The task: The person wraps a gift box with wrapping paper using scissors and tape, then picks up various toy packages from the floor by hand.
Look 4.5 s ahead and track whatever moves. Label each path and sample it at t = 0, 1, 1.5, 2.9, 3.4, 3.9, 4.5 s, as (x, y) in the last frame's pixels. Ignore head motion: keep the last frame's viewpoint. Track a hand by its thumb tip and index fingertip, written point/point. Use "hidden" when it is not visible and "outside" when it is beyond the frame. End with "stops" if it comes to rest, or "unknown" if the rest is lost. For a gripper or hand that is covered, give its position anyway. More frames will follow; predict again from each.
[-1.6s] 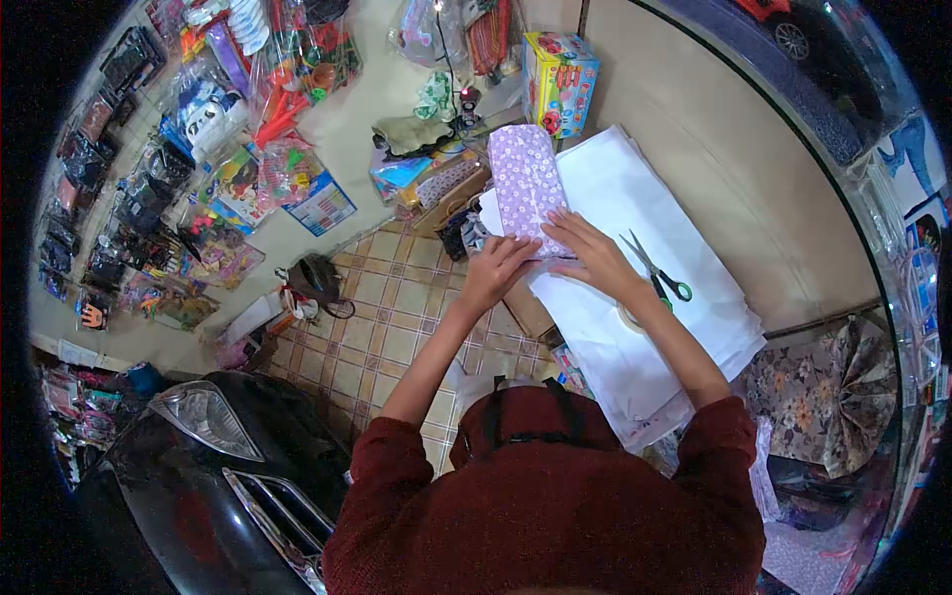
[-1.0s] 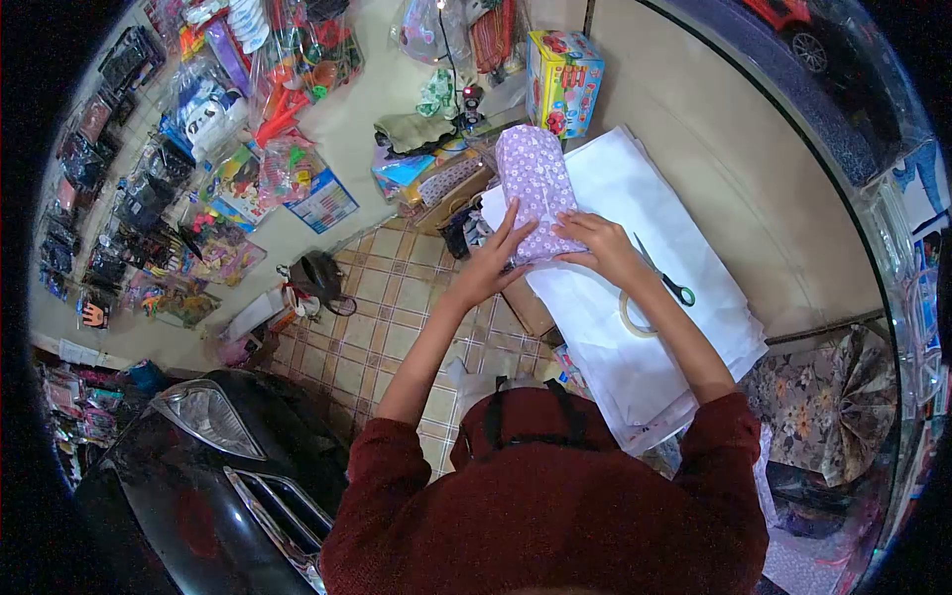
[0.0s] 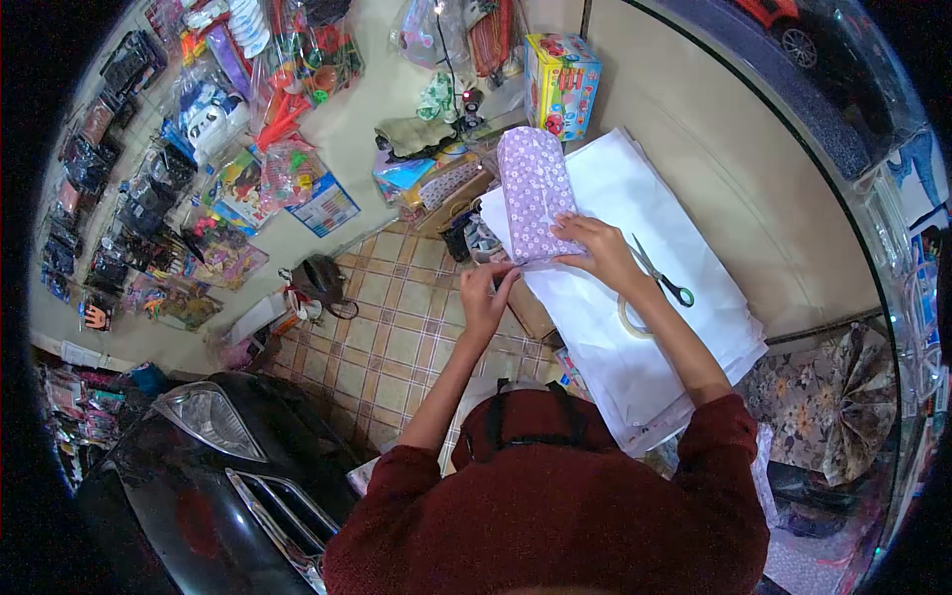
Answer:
box in purple floral wrapping paper: (537, 193) (537, 193) (538, 192) (577, 203) stops
left hand: (513, 277)/(510, 265) (512, 272)/(508, 262) (516, 280)/(516, 256) (561, 251)/(520, 193) (555, 280)/(559, 243) (551, 274)/(562, 248) (538, 277)/(536, 262)
right hand: (561, 260)/(557, 233) (558, 262)/(557, 232) (558, 261)/(557, 231) (579, 256)/(611, 223) (579, 288)/(575, 253) unknown

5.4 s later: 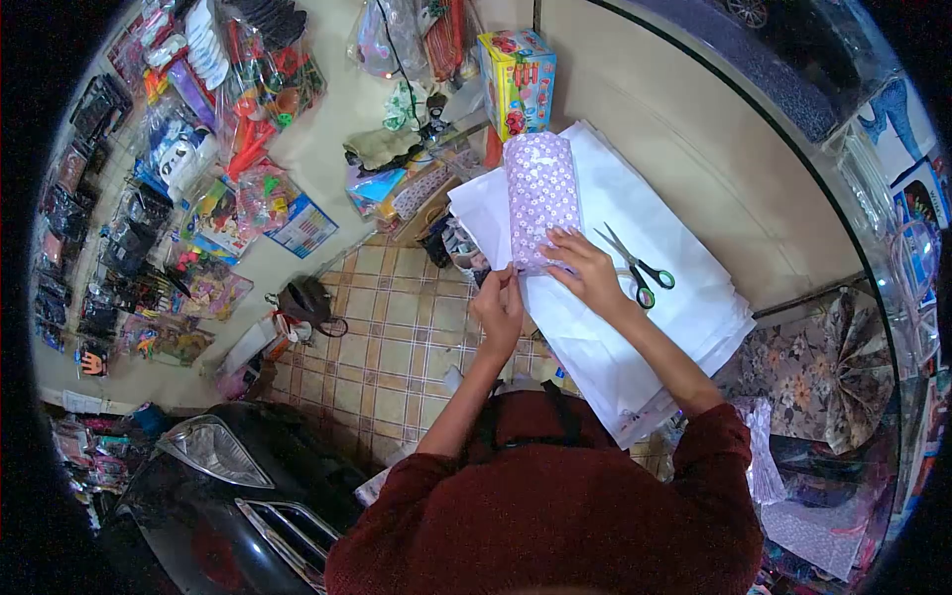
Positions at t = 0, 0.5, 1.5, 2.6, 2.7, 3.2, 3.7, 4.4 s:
roll of clear tape: hidden hidden (629, 304) (633, 288) (628, 292) (622, 298) (606, 311) (607, 309)
left hand: (511, 276)/(509, 268) (524, 287)/(499, 251) (542, 269)/(542, 229) (599, 299)/(573, 238) (595, 297)/(576, 240) (579, 294)/(575, 262) (601, 322)/(587, 276) (569, 297)/(572, 298)
right hand: (551, 270)/(543, 248) (550, 272)/(543, 248) (617, 289)/(610, 275) (630, 322)/(631, 306) (631, 326)/(629, 310) (629, 331)/(628, 316) (620, 340)/(614, 326) (619, 342)/(612, 327)

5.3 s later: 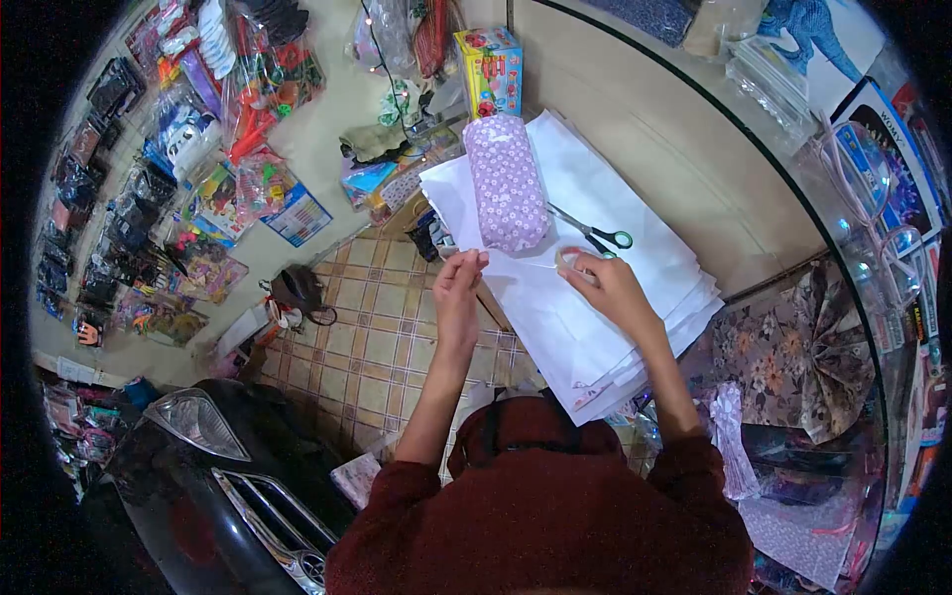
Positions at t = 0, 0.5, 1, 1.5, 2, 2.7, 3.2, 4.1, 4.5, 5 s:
green-handled scissors: (588, 231) (588, 231) (591, 237) (591, 283) (532, 325) (544, 318) (555, 320) (601, 259) stops
strip of clear tape: (521, 262) (520, 285) hidden hidden hidden (520, 292) (501, 279) (511, 288) (514, 276) (521, 261)
left hand: (467, 257)/(474, 255) (461, 286)/(469, 279) (448, 297)/(476, 291) (448, 302)/(474, 283) (444, 303)/(475, 284) (444, 299)/(477, 288) (435, 280)/(458, 268) (478, 281)/(482, 275) (487, 278)/(484, 273) (496, 273)/(495, 260)
right hand: (568, 273)/(578, 276) (563, 285)/(575, 281) (609, 260)/(611, 234) (596, 305)/(576, 296) (538, 332)/(518, 351) (550, 330)/(531, 341) (565, 337)/(552, 338) (536, 288)/(533, 287) (535, 276)/(539, 280) (542, 264)/(553, 268)

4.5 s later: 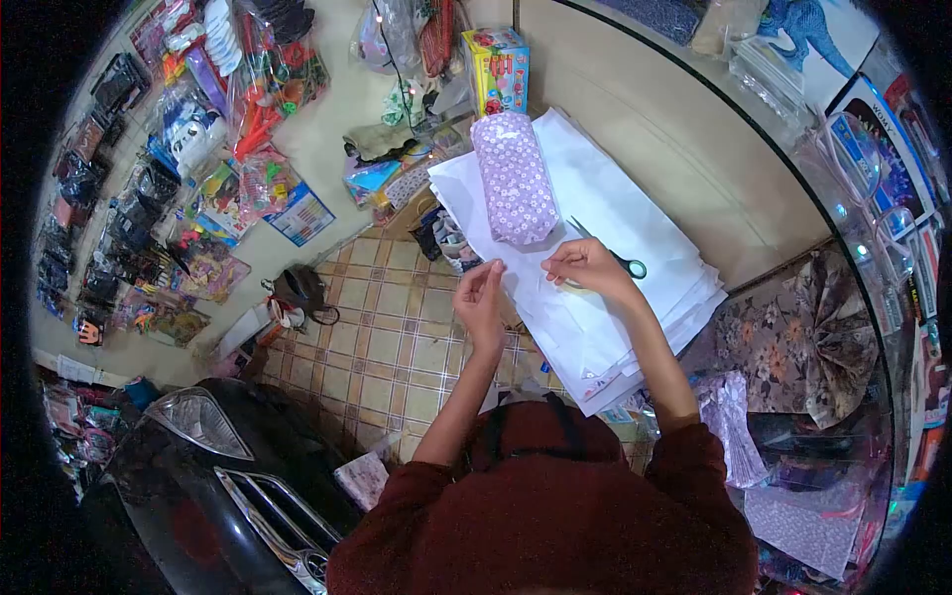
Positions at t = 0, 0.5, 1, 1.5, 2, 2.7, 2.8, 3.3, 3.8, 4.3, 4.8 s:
strip of clear tape: (524, 268) (530, 253) (530, 247) (530, 245) (529, 245) (527, 244) (528, 243) hidden hidden hidden hidden
left hand: (497, 270)/(495, 265) (507, 264)/(505, 252) (506, 254)/(503, 253) (509, 251)/(503, 254) (508, 250)/(502, 251) (510, 247)/(492, 235) (516, 247)/(493, 233) (520, 244)/(487, 226) (524, 246)/(491, 226) (519, 245)/(487, 223) (514, 240)/(478, 220)
right hand: (545, 267)/(548, 271) (552, 256)/(561, 260) (548, 248)/(554, 246) (547, 244)/(555, 244) (544, 244)/(552, 242) (543, 241)/(553, 240) (542, 240)/(552, 240) (541, 240)/(557, 242) (548, 234)/(557, 236) (534, 240)/(546, 235) (540, 234)/(554, 231)

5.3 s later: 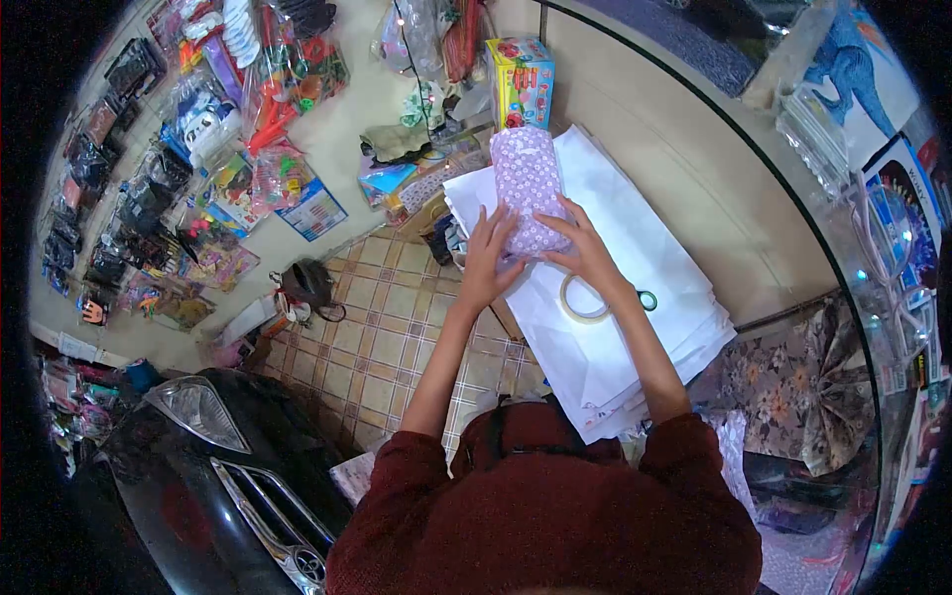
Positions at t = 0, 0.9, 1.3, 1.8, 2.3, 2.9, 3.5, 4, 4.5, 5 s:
box in purple floral wrapping paper: (530, 190) (529, 189) (528, 192) (528, 193) (547, 232) (534, 247) (533, 220) (524, 198) stops
roll of clear tape: (585, 297) (585, 297) (585, 297) (585, 297) (585, 297) (585, 297) (585, 297) (581, 292) (578, 278) (650, 253)
left hand: (523, 261)/(516, 212) (524, 257)/(527, 219) (513, 257)/(529, 219) (492, 211)/(487, 201) (544, 268)/(488, 186) (518, 262)/(521, 233) (508, 250)/(519, 221) (512, 233)/(517, 190) (491, 248)/(469, 210) (491, 320)/(472, 295)
right hand: (546, 257)/(538, 214) (552, 255)/(540, 221) (559, 253)/(539, 221) (558, 214)/(566, 201) (537, 260)/(588, 188) (562, 274)/(553, 237) (571, 262)/(566, 216) (573, 325)/(581, 310) (587, 311)/(592, 298) (632, 267)/(639, 264)

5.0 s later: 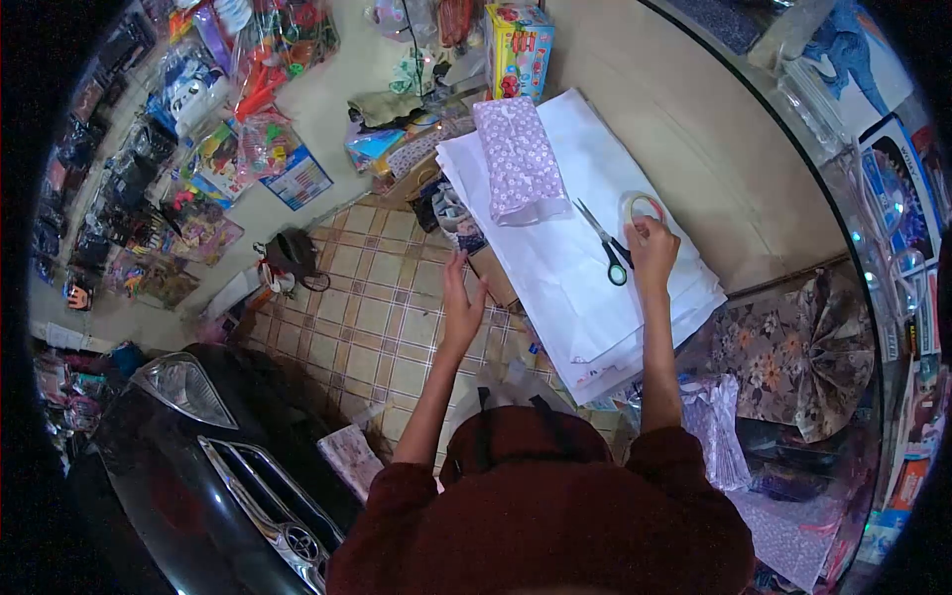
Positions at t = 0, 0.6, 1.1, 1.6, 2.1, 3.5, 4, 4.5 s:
roll of clear tape: (643, 217) (526, 325) (507, 351) (502, 305) (497, 275) (526, 257) stops
left hand: (484, 278)/(465, 253) (501, 378)/(470, 305) (503, 382)/(473, 341) (477, 333)/(458, 303) (540, 311)/(487, 220) (542, 284)/(533, 212) stops
right hand: (626, 228)/(633, 226) (552, 370)/(547, 357) (542, 390)/(535, 377) (517, 348)/(513, 332) (530, 320)/(518, 298) (535, 266)/(544, 243) (534, 265)/(540, 251) (539, 259)/(540, 242)

